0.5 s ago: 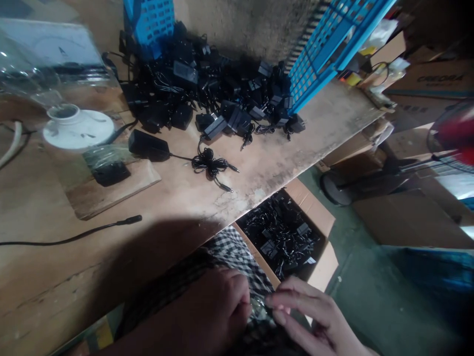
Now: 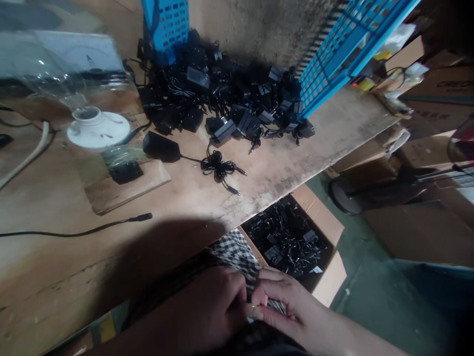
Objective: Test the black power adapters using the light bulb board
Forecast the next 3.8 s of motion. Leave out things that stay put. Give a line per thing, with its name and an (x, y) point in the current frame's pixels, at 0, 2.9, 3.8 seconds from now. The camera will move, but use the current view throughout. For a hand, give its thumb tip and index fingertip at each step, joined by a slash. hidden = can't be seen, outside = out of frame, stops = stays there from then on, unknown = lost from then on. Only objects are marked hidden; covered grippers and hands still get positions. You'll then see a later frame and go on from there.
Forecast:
black test cable with connector: (89, 231) outside outside
black power adapter: hidden (198, 119) (175, 171)
left hand: (252, 308)/(242, 312) (118, 215)/(124, 219) (131, 244)/(132, 247)
right hand: (257, 310)/(260, 317) (201, 119)/(190, 127) (141, 250)/(143, 254)

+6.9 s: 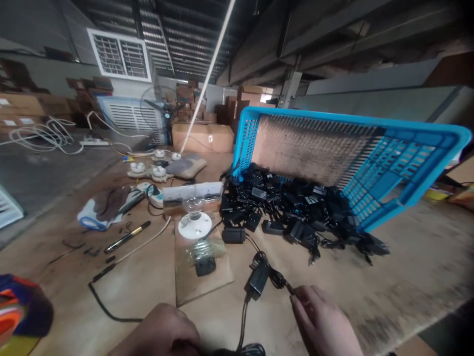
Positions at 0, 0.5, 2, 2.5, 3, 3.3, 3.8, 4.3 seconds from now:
black power adapter: (233, 235) (234, 250) (205, 268) (258, 263) stops
black power adapter: hidden hidden hidden hidden (238, 218) (246, 251) (244, 250) (209, 274)
left hand: (193, 353)/outside (189, 299)/(184, 312) (203, 328)/(187, 351) unknown
right hand: (293, 292)/(294, 295) (208, 310)/(208, 309) (203, 274)/(207, 246) (252, 202)/(254, 206) (251, 220)/(248, 217) (214, 324)/(212, 334) (217, 317)/(219, 283) (210, 301)/(201, 250)

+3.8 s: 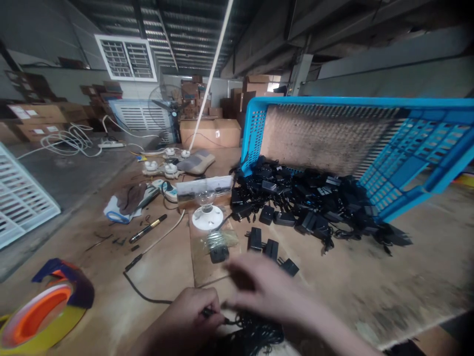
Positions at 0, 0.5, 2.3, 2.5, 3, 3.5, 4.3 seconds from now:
black power adapter: (255, 239) (223, 261) hidden hidden hidden hidden hidden
black power adapter: hidden hidden hidden hidden (259, 207) (250, 235) (253, 249)
right hand: (233, 297)/(232, 269) (226, 284)/(215, 239) (343, 222)/(339, 219) (302, 212)/(301, 216) (272, 218)/(265, 217) (267, 271)/(259, 274) (248, 250)/(256, 226)

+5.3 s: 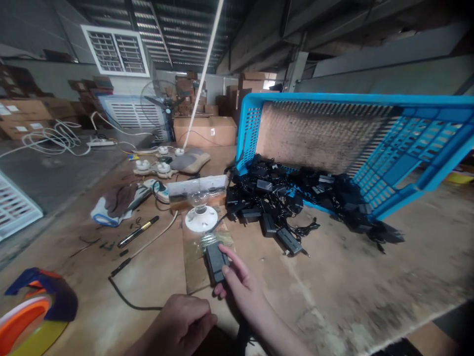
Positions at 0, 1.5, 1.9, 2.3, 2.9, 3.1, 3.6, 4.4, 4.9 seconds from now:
black power adapter: (217, 263) (293, 291) stops
black power adapter: (268, 223) (268, 223) (258, 243) (259, 234) (212, 269) (209, 271) (281, 273) stops
black power adapter: hidden hidden hidden hidden (267, 225) (267, 225) (261, 231) (250, 240) (266, 243)
left hand: (212, 311)/(198, 335) (211, 337)/(213, 338) (214, 303)/(204, 316) (213, 322)/(211, 326) (214, 316)/(203, 333) (211, 321)/(201, 338) (210, 324)/(203, 339) outside (204, 307)/(198, 320)
right hand: (221, 264)/(218, 247) (230, 313)/(224, 317) (217, 310)/(214, 319) (243, 281)/(231, 251) (214, 290)/(204, 246) (215, 290)/(203, 247) (248, 228)/(252, 224) (255, 263)/(251, 270) (211, 317)/(217, 333)

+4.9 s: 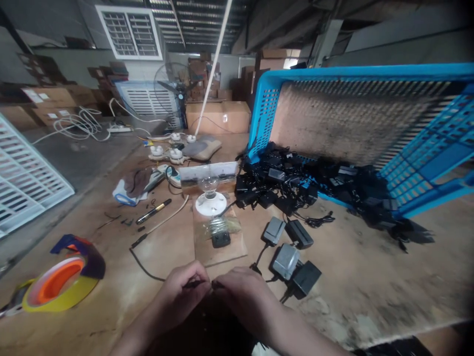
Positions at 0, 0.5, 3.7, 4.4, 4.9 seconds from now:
black power adapter: (273, 230) (272, 232) hidden (258, 245) (258, 245)
black power adapter: (298, 233) (298, 233) (238, 209) (242, 218) (249, 230)
left hand: (210, 282)/(205, 291) (211, 294)/(210, 304) (217, 299)/(210, 313) (211, 291)/(212, 293) (213, 280)/(209, 293)
right hand: (217, 291)/(221, 305) (223, 300)/(224, 311) (247, 247)/(240, 258) (226, 270)/(218, 271) (222, 295)/(226, 305)

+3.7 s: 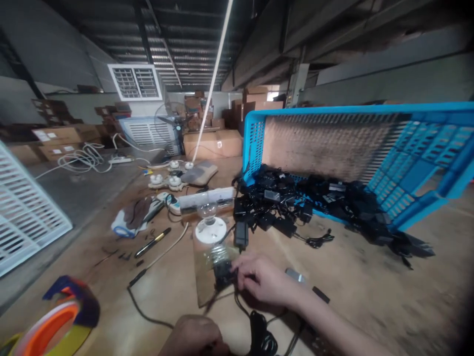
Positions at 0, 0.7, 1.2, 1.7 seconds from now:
black power adapter: (241, 234) (244, 244) (253, 256) (252, 253)
left hand: (224, 343)/outside (218, 331)/(219, 334) (219, 317)/(216, 334) (221, 328)/(219, 346)
right hand: (252, 276)/(247, 289) (233, 304)/(225, 306) (230, 337)/(235, 349) (252, 270)/(243, 239)

